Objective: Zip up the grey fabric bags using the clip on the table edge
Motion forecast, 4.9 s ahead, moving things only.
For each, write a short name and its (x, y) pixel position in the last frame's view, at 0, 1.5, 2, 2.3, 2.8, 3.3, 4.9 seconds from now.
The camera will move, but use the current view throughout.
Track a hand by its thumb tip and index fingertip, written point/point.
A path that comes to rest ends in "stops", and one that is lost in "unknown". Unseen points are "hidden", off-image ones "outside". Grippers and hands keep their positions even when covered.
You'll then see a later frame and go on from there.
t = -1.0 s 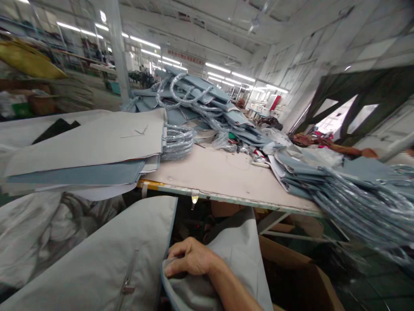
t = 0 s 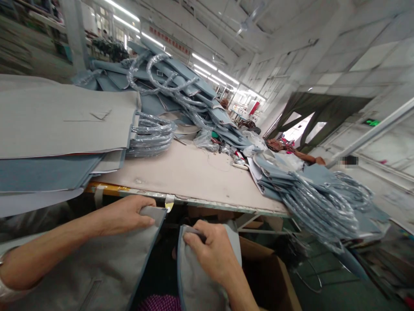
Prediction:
grey fabric bag panel with blue trim: (97, 272) (123, 242) (122, 243) (124, 242) (122, 242) (125, 240) (129, 244)
grey fabric bag panel with blue trim: (204, 276) (188, 242) stops
left hand: (153, 222)/(150, 222) (163, 214)/(147, 227) (164, 214)/(152, 228) (166, 214)/(151, 227) (166, 213)/(153, 227) (167, 213)/(156, 224) (170, 209)/(161, 223)
right hand: (189, 236)/(195, 249) (170, 219)/(177, 226) (170, 219)/(177, 227) (170, 218)/(177, 225) (169, 217)/(175, 224) (169, 213)/(177, 221) (170, 212)/(175, 220)

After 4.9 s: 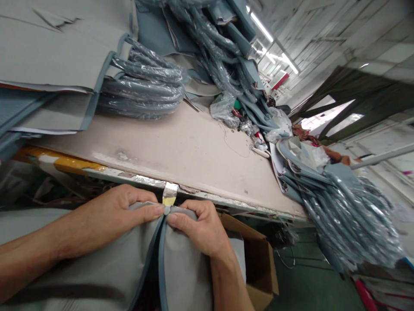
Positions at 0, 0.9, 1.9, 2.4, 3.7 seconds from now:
grey fabric bag panel with blue trim: (91, 272) (98, 267) (96, 268) (99, 267) (96, 271)
left hand: (168, 209)/(154, 224) (168, 213)/(154, 223) (163, 222)/(149, 225) (165, 213)/(150, 224) (163, 215)/(151, 227)
right hand: (167, 218)/(174, 227) (169, 217)/(174, 225) (167, 222)/(179, 228) (160, 222)/(180, 229) (165, 229)/(179, 233)

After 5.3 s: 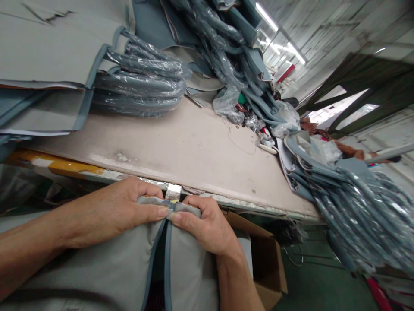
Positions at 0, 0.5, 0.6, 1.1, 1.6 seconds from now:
grey fabric bag panel with blue trim: hidden (96, 269) (96, 268) (95, 268) outside
grey fabric bag panel with blue trim: (195, 274) (196, 269) (196, 269) (196, 268) (193, 301)
right hand: (166, 218)/(185, 224) (171, 221)/(185, 227) (173, 221)/(186, 227) (184, 194)/(193, 208) (178, 209)/(189, 221)

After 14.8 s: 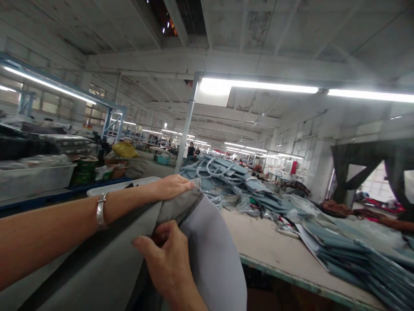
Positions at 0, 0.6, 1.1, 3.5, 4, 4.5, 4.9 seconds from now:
grey fabric bag panel with blue trim: (97, 268) (124, 227) (181, 239) (201, 255) (196, 256) (190, 257) (197, 257)
grey fabric bag panel with blue trim: (207, 255) (219, 255) (327, 310) (250, 257) (270, 269) (299, 286) (249, 283)
left hand: (201, 186)/(190, 197) (206, 165)/(199, 169) (241, 192)/(238, 194) (230, 256)/(225, 272) unknown
right hand: (133, 246)/(145, 245) (267, 223)/(270, 242) (407, 246)/outside (234, 257)/(232, 265) unknown

